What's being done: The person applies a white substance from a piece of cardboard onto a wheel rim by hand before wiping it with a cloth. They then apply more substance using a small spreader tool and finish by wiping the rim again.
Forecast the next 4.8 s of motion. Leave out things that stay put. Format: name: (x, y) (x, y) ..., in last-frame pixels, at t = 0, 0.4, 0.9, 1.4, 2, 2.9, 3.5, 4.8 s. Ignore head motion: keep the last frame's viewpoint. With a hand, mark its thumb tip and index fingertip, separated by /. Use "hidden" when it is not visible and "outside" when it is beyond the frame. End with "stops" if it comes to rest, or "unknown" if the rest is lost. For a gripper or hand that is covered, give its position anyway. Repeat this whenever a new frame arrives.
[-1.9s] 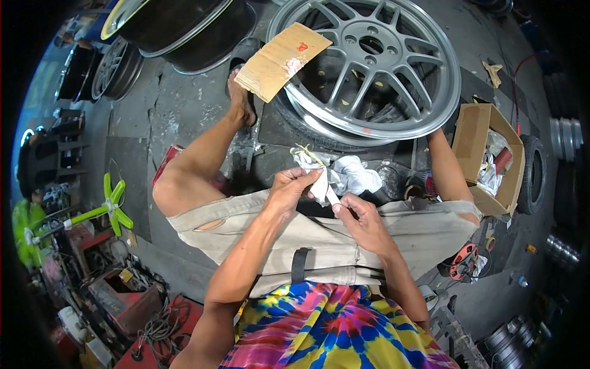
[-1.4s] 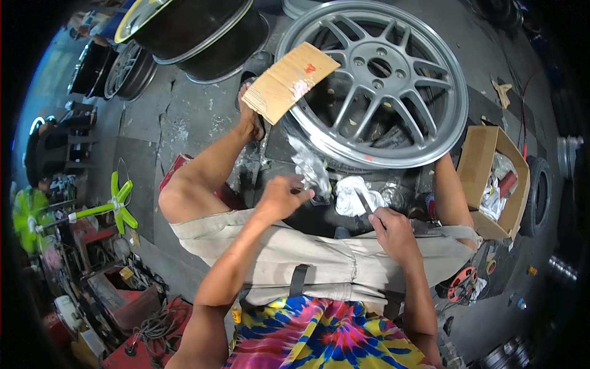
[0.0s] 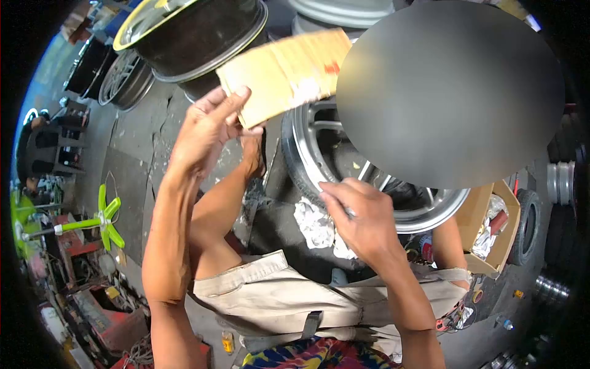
brown cardboard piece with putty: (286, 76) (326, 103) (339, 101) (304, 62) (306, 66) (271, 53) (320, 85) (311, 87)
left hand: (245, 89)/(255, 86) (280, 98)/(292, 105) (283, 103)/(292, 112) (238, 83)/(252, 87) (240, 86)/(257, 87) (213, 75)/(227, 77) (258, 86)/(271, 92) (249, 94)/(260, 96)
right hand: (331, 198)/(329, 189) (391, 181)/(384, 149) (365, 178)/(355, 165) (331, 182)/(318, 173) (348, 203)/(327, 190) (355, 207)/(330, 195) (380, 154)/(354, 127) (349, 201)/(327, 191)

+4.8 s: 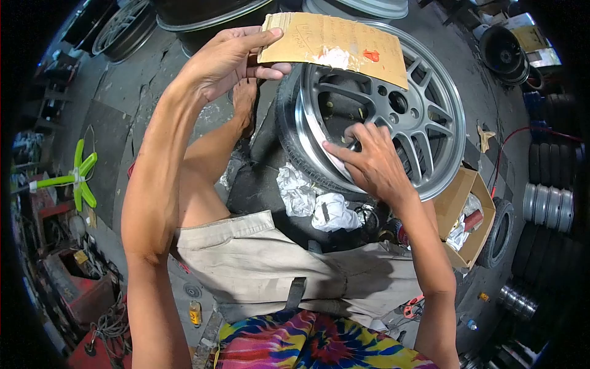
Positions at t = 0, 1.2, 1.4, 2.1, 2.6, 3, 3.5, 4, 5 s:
brown cardboard piece with putty: (336, 45) (340, 48) (340, 46) (339, 46) (345, 65) (318, 65) (311, 53) stops
left hand: (286, 31)/(287, 41) (290, 33)/(293, 40) (289, 33)/(291, 40) (286, 32)/(290, 41) (300, 46)/(301, 58) (275, 48)/(276, 59) (263, 41)/(266, 52) stops
right hand: (349, 160)/(331, 145) (359, 160)/(343, 142) (348, 152)/(333, 135) (356, 169)/(343, 152) (381, 128)/(367, 93) (359, 157)/(343, 134) (344, 150)/(328, 129) (338, 140)/(324, 121) (345, 154)/(336, 135)

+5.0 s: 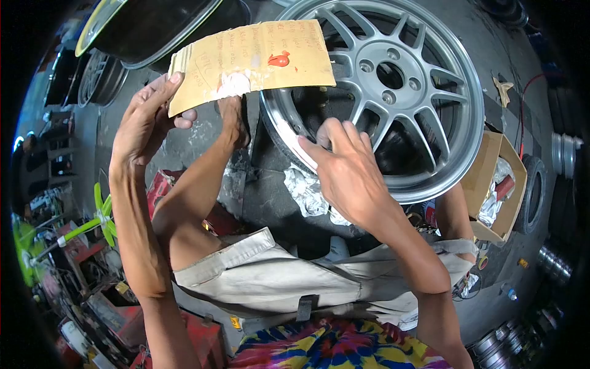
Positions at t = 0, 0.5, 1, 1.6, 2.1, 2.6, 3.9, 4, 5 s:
brown cardboard piece with putty: (251, 60) (250, 59) (251, 60) (253, 52) (261, 52) (289, 81) (274, 79) (273, 77) (271, 72)
left hand: (179, 75)/(196, 77) (176, 76)/(193, 77) (177, 77)/(195, 76) (178, 70)/(197, 69) (184, 67)/(204, 65) (221, 79)/(240, 82) (208, 83)/(222, 86) (205, 80)/(220, 83) (196, 80)/(213, 81)
right hand: (325, 164)/(310, 143) (320, 152)/(304, 134) (356, 184)/(331, 168) (330, 150)/(302, 144) (375, 188)/(338, 185) (359, 157)/(315, 123) (351, 172)/(315, 168) (343, 160)/(305, 157) (369, 191)/(345, 173)

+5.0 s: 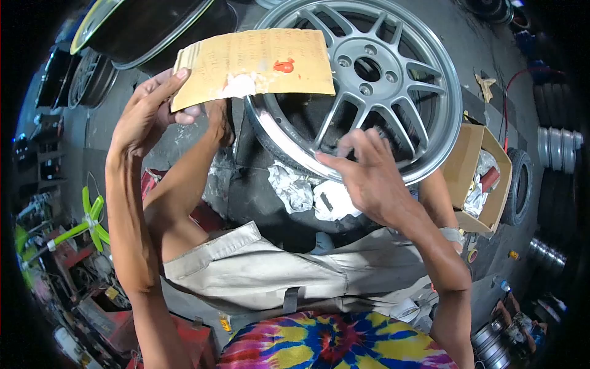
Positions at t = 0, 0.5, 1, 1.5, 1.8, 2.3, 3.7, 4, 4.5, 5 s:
brown cardboard piece with putty: (254, 65) (255, 63) (255, 75) (258, 94) (256, 93) (248, 83) (225, 63) (223, 62) (220, 62) (222, 56)
left hand: (186, 70)/(201, 74) (185, 69)/(199, 72) (196, 71)/(206, 75) (210, 91)/(224, 93) (205, 93)/(217, 96) (190, 84)/(204, 86) (165, 78)/(180, 77) unknown
right hand: (348, 176)/(324, 158) (346, 180)/(330, 165) (340, 178)/(316, 145) (308, 151)/(276, 122) (340, 172)/(318, 150) (337, 177)/(316, 158) (297, 134)/(269, 118) (301, 149)/(276, 130) (285, 120)/(266, 109) (342, 166)/(300, 157)

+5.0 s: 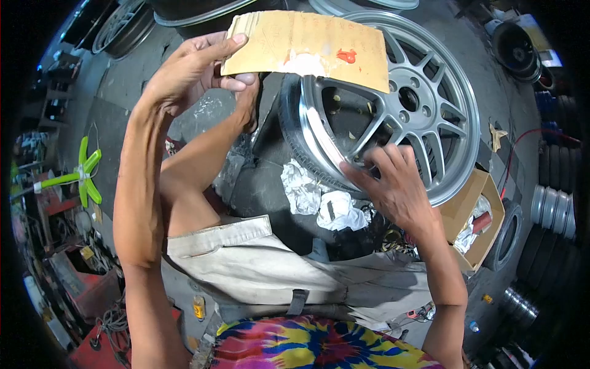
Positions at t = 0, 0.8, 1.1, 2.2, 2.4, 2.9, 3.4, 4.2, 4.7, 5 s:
brown cardboard piece with putty: (307, 45) (317, 81) (315, 67) (306, 49) (308, 51) (308, 49) (313, 51) stops
left hand: (247, 36)/(253, 45) (278, 67)/(284, 75) (266, 59)/(273, 68) (246, 46)/(254, 52) (250, 47)/(255, 53) (247, 41)/(253, 50) (249, 41)/(253, 53) (251, 42)/(256, 55) (252, 39)/(256, 52) (247, 42)/(254, 51)
right hand: (376, 181)/(345, 163) (350, 146)/(330, 119) (364, 164)/(349, 144) (343, 136)/(324, 116) (343, 126)/(323, 109) (362, 163)/(344, 139) (345, 137)/(331, 120) (355, 164)/(344, 143) (349, 160)/(341, 135) (345, 143)/(335, 123)

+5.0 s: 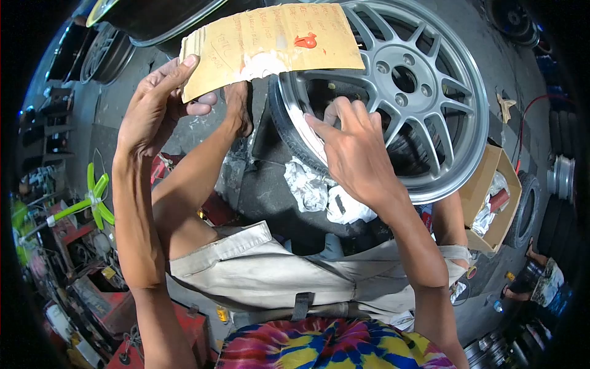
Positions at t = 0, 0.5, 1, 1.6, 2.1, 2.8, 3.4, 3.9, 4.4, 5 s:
brown cardboard piece with putty: (271, 43) (272, 42) (278, 47) (280, 48) (259, 37) (255, 30) (312, 48) (324, 105) (312, 84) (313, 82)
left hand: (193, 59)/(210, 63) (193, 52)/(209, 62) (201, 55)/(215, 64) (204, 49)/(217, 55) (182, 48)/(196, 55) (176, 47)/(193, 52) (219, 48)/(239, 53) (264, 99)/(277, 96) (229, 88)/(247, 84) (227, 86)/(249, 83)
right hand: (331, 141)/(316, 120) (328, 134)/(315, 117) (358, 160)/(343, 141) (344, 162)/(336, 144) (325, 135)/(319, 118) (325, 137)/(318, 118) (379, 179)/(373, 142) (380, 188)/(359, 156) (374, 193)/(363, 176) (364, 189)/(352, 166)

